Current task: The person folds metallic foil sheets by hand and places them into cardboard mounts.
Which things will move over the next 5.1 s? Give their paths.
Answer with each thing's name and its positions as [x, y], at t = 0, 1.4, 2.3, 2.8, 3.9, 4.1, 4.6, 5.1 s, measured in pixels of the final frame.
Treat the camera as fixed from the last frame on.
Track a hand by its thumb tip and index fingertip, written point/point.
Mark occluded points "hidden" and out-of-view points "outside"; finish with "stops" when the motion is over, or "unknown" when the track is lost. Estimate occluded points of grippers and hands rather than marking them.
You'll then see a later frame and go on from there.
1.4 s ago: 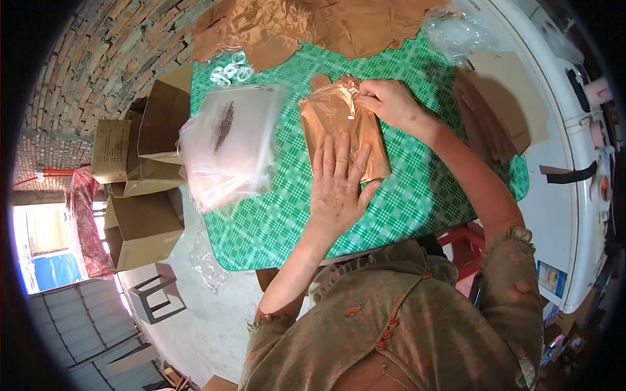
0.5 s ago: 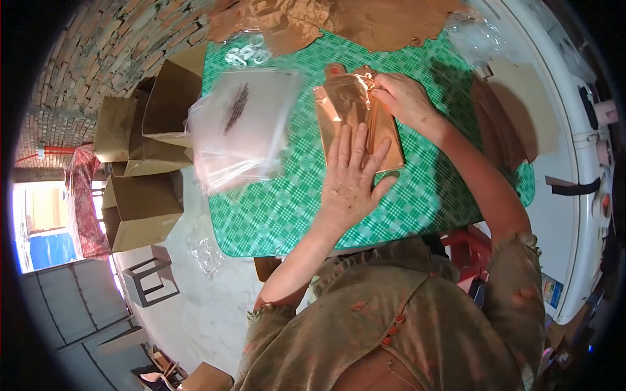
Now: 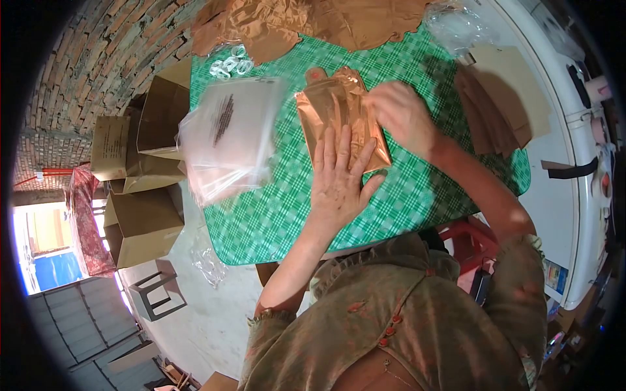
copper foil sheet: [342, 121] [340, 126] [341, 126] [340, 124] [368, 222] [369, 222] [367, 220] [369, 214]
left hand: [382, 177]/[372, 139] [380, 175]/[372, 139] [381, 177]/[371, 140] [381, 177]/[371, 139] [336, 252]/[349, 222] [349, 253]/[357, 222] [341, 267]/[359, 225] [371, 201]/[371, 167]
right hand: [375, 113]/[367, 98] [326, 88]/[313, 58] [334, 84]/[340, 79] [343, 97]/[349, 89] [399, 229]/[395, 211] [405, 233]/[394, 213] stops

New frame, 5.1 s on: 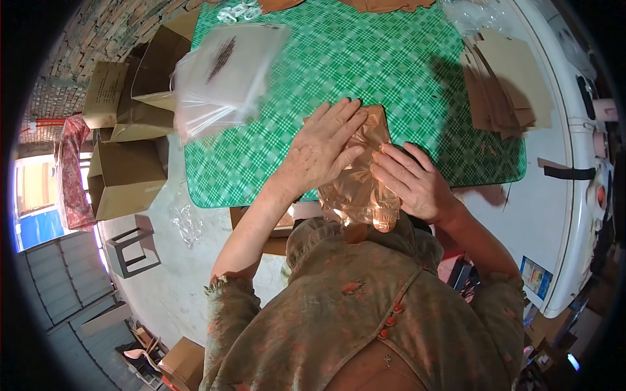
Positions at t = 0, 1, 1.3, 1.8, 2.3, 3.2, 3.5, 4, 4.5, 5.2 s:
copper foil sheet: [356, 163] [358, 161] [357, 163] [354, 169] [352, 170] [342, 156] [341, 153] [339, 137] [338, 133] [334, 133]
right hand: [393, 187]/[379, 167] [375, 174]/[379, 117] [373, 173]/[379, 118] [378, 178]/[381, 125] [389, 201]/[379, 187] [380, 187]/[369, 174] [386, 180]/[374, 167] [387, 166]/[384, 158] [385, 162]/[385, 157] [376, 153]/[383, 153]

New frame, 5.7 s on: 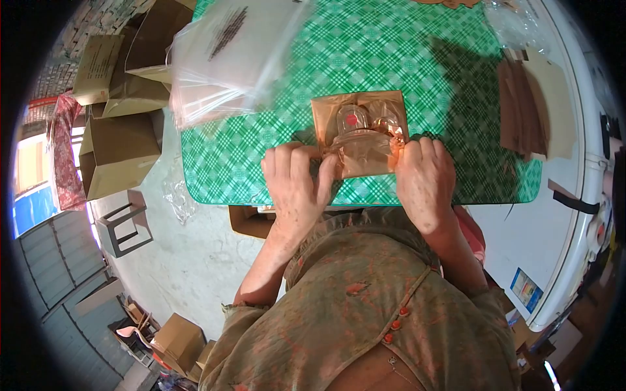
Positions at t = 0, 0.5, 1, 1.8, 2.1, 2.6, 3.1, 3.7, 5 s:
copper foil sheet: [360, 134] [361, 131] [362, 132] [364, 133] [362, 134] [360, 136] [362, 134] [364, 135] [387, 174]
left hand: [329, 157]/[318, 151] [379, 197]/[385, 143] unknown
right hand: [402, 156]/[409, 161] [408, 157]/[410, 160] [417, 161]/[429, 139] [396, 192]/[416, 137] [367, 206]/[387, 143] [362, 200]/[385, 137] [361, 198]/[384, 137] [361, 196]/[384, 135] [404, 141]/[406, 138]

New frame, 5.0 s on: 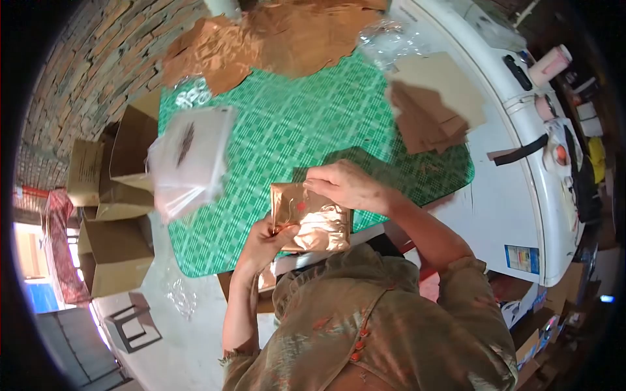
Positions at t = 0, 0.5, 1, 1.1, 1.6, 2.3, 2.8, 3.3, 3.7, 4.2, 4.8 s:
copper foil sheet: [310, 217] [302, 211] [299, 209] [298, 209] [283, 208] [243, 230] [233, 229] [231, 225] [229, 217] [229, 184] [308, 199]
cardboard backing card: [438, 96] [438, 96] [427, 82] [425, 79] [374, 73] [291, 192] stops
coiled white ribbon: hidden hidden hidden hidden hidden hidden [209, 90] [209, 73] [271, 181] [286, 190] hidden
left hand: [297, 227]/[299, 220] [288, 225]/[289, 219] [286, 224]/[287, 217] [286, 223]/[286, 217] [268, 226]/[269, 216] [233, 245]/[236, 237] [220, 246]/[228, 237] [219, 245]/[230, 235] [219, 236]/[220, 226] [225, 209]/[224, 200] [276, 208]/[283, 197]
right hand: [310, 188]/[314, 186] [437, 60]/[432, 50] [424, 54]/[424, 54] [425, 52]/[425, 52] [389, 36]/[389, 36] [223, 98]/[222, 100] [210, 85]/[211, 84] [213, 60]/[213, 65] [278, 175]/[275, 174] [308, 172]/[300, 163] [302, 153]/[300, 166]

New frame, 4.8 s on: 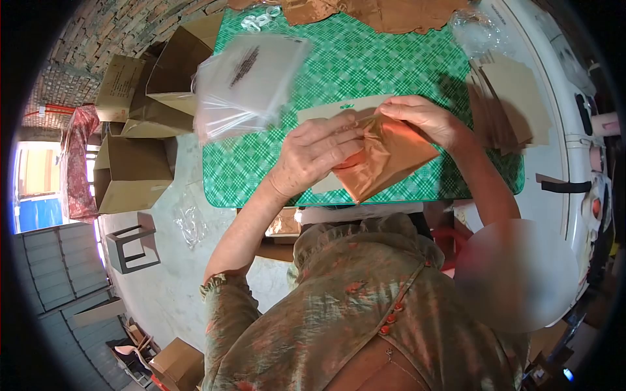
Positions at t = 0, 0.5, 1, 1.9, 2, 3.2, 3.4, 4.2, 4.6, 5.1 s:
copper foil sheet: [379, 153] [357, 149] [353, 144] stops
left hand: [344, 153]/[359, 142] [329, 152]/[341, 133] [338, 159]/[334, 124] [375, 165]/[366, 123] [374, 164]/[366, 123] [369, 145]/[363, 111] [371, 147]/[363, 111] [372, 146]/[359, 106] [371, 145]/[358, 107] unknown
right hand: [384, 105]/[375, 117] [378, 111]/[383, 121] [378, 105]/[381, 115] [383, 103]/[390, 98] [383, 109]/[386, 96] [370, 162]/[371, 118] [391, 143]/[389, 107] [394, 106]/[388, 104] [385, 107]/[389, 104] [385, 110]/[387, 105]

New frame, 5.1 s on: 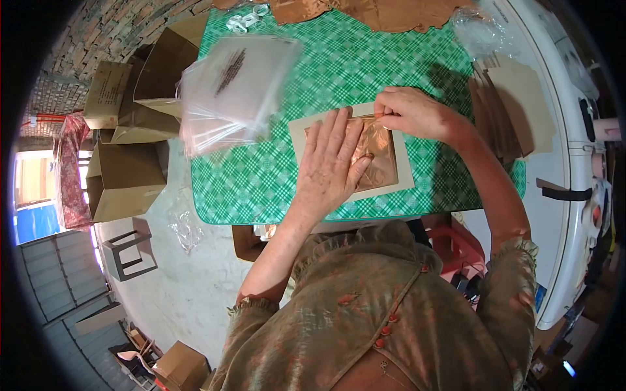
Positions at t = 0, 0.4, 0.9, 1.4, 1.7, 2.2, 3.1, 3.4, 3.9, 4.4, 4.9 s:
right hand: [384, 119]/[386, 113] [380, 116]/[384, 113] [376, 113]/[382, 114] [378, 114]/[390, 118] [378, 116]/[391, 117] [380, 123]/[374, 117] [365, 116]/[361, 117] [384, 123]/[363, 114] [385, 127]/[365, 114] [378, 120]/[371, 125] [381, 122]/[381, 134]

